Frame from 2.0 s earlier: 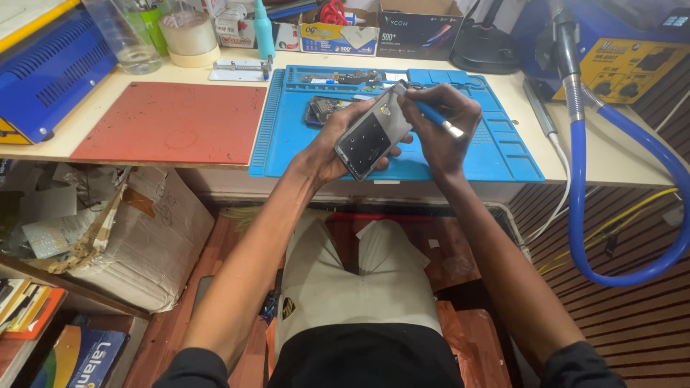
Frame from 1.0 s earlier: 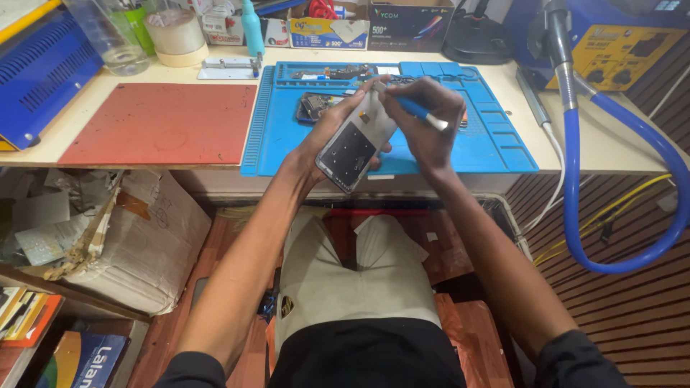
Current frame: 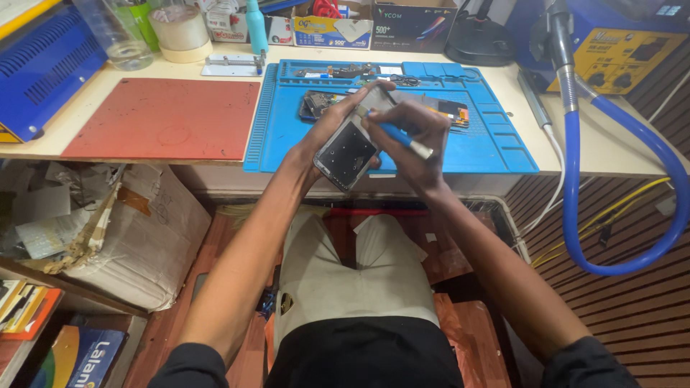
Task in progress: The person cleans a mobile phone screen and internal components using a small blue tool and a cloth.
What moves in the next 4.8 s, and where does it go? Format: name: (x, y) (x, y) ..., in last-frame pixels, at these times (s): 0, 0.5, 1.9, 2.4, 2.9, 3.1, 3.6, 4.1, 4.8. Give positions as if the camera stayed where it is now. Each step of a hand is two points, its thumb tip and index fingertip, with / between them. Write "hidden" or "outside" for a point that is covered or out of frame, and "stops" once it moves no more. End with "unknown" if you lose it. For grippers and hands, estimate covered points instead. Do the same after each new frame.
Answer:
small blue-handled brush tool: (398, 135) (401, 128) (391, 135) (379, 150) (393, 134) (366, 172) (381, 146) (370, 163) (371, 168)
left hand: (362, 85)/(393, 87) (361, 88)/(392, 90) (357, 81)/(388, 78) (356, 83)/(382, 77) (352, 91)/(380, 87) (357, 83)/(383, 78) stops
right hand: (370, 123)/(374, 118) (374, 120)/(377, 114) (366, 125)/(365, 123) (352, 143)/(355, 136) (358, 122)/(361, 121) (340, 162)/(343, 154) (351, 140)/(350, 133) (342, 156)/(340, 150) (343, 159)/(343, 155)

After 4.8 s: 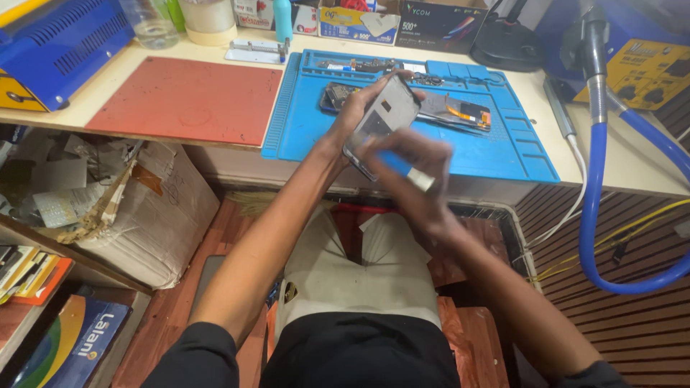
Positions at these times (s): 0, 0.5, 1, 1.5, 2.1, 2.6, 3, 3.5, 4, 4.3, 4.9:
gray and black phone frame: (381, 127) (381, 125) (378, 132) (381, 136) (374, 153) (377, 151) (385, 139) (383, 137) (386, 133) (383, 135) (384, 140)
small blue-handled brush tool: (396, 164) (392, 159) (430, 117) (434, 127) (440, 129) (403, 176) (397, 176) (414, 152) (394, 174) (403, 160) (442, 115)
left hand: (384, 76)/(411, 73) (388, 75)/(415, 74) (388, 82)/(419, 89) (394, 86)/(424, 89) (385, 98)/(414, 110) (392, 95)/(426, 95) (395, 86)/(424, 86) (392, 87)/(419, 88) (393, 84)/(417, 86) (390, 82)/(418, 83) (391, 86)/(417, 91)
right hand: (368, 152)/(369, 148) (362, 149)/(366, 144) (400, 104)/(401, 98) (407, 115)/(407, 111) (406, 111)/(412, 111) (376, 164)/(383, 163) (365, 168)/(370, 162) (378, 132)/(384, 129) (368, 169)/(372, 165) (376, 151)/(383, 146) (412, 97)/(418, 94)

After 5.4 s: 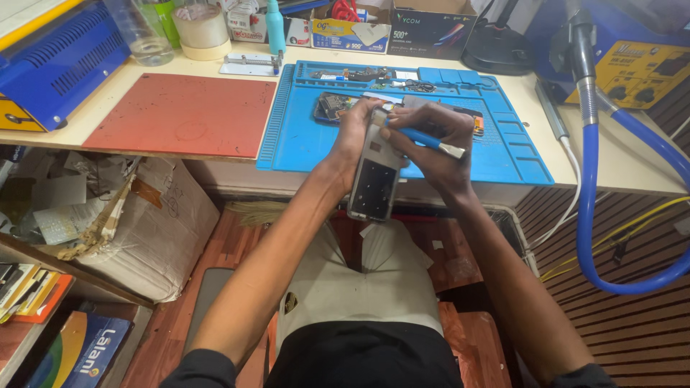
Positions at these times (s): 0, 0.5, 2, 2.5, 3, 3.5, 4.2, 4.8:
gray and black phone frame: (377, 166) (376, 167) (388, 165) stops
small blue-handled brush tool: (422, 138) (419, 127) (433, 134) (419, 137) (430, 129) (438, 128) (426, 137) (441, 132)
left hand: (376, 98)/(405, 117) (375, 101)/(392, 125) (367, 106)/(411, 113) stops
right hand: (386, 133)/(392, 121) (380, 121)/(387, 117) (400, 111)/(405, 116) (384, 125)/(394, 124) (394, 117)/(402, 117) (404, 112)/(411, 115) (392, 125)/(400, 125) (407, 113)/(415, 117)

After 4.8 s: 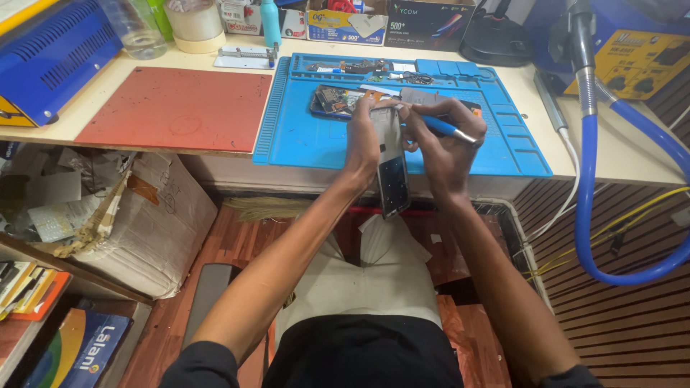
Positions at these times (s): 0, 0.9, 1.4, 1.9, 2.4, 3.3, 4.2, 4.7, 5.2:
small blue-handled brush tool: (439, 125) (422, 130) (424, 136) (425, 125) (424, 126) (437, 130) stops
left hand: (367, 98)/(405, 106) (362, 98)/(402, 111) (378, 96)/(408, 113) (373, 93)/(408, 119) (381, 106)/(405, 110) (366, 103)/(401, 109) (368, 100)/(403, 105) (360, 100)/(399, 103) (362, 102)/(403, 104)
right hand: (404, 106)/(412, 110) (387, 112)/(396, 114) (385, 135)/(394, 129) (385, 131)/(393, 122) (385, 118)/(394, 114) (402, 109)/(410, 116) stops

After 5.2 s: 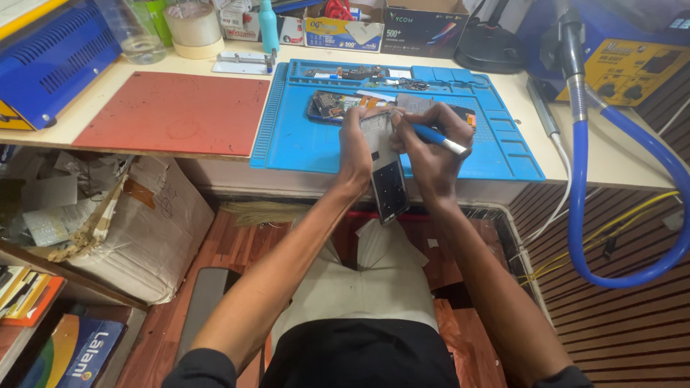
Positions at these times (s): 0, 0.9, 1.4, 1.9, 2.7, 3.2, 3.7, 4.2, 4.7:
gray and black phone frame: (385, 166) (389, 167) (390, 167) (390, 164) (383, 158) (381, 153) (396, 159) (392, 150) (390, 136)
small blue-handled brush tool: (430, 134) (435, 137) (437, 135) (431, 136) (433, 146) (425, 148) (425, 134) (428, 132) (454, 130)
left hand: (359, 108)/(399, 111) (365, 107)/(404, 108) (364, 108)/(397, 110) (361, 106)/(399, 108) (332, 98)/(379, 101) (337, 100)/(373, 93) (392, 96)/(436, 142) (374, 95)/(422, 118) (386, 102)/(409, 84)
right hand: (398, 115)/(409, 125) (403, 116)/(415, 127) (403, 117)/(414, 126) (397, 115)/(409, 125) (412, 117)/(402, 112) (397, 138)/(399, 134) (417, 132)/(400, 130) (395, 132)/(390, 117) (441, 95)/(427, 103)

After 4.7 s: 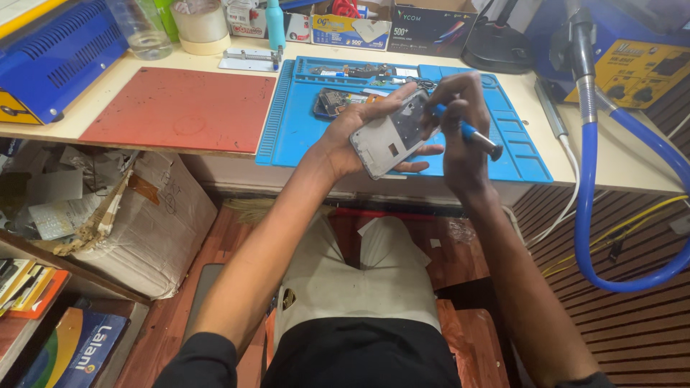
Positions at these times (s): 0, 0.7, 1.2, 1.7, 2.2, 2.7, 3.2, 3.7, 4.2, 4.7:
small blue-handled brush tool: (464, 128) (413, 158) (395, 155) (393, 154) (398, 150) (390, 155) (397, 144) (394, 157) (419, 130) (404, 135)
left hand: (394, 99)/(417, 81) (399, 94)/(427, 90) (398, 93)/(427, 84) (396, 90)/(423, 81) (394, 93)/(419, 81) (391, 90)/(418, 78) (388, 91)/(412, 81) (392, 86)/(418, 72) (386, 88)/(412, 74) (385, 88)/(409, 75)
right hand: (451, 92)/(437, 100) (388, 144)/(388, 133) (367, 149)/(370, 135) (363, 148)/(367, 138) (368, 147)/(370, 136) (364, 147)/(367, 137) (363, 134)/(371, 126) (365, 148)/(371, 141) (384, 120)/(389, 111) (371, 130)/(379, 121)

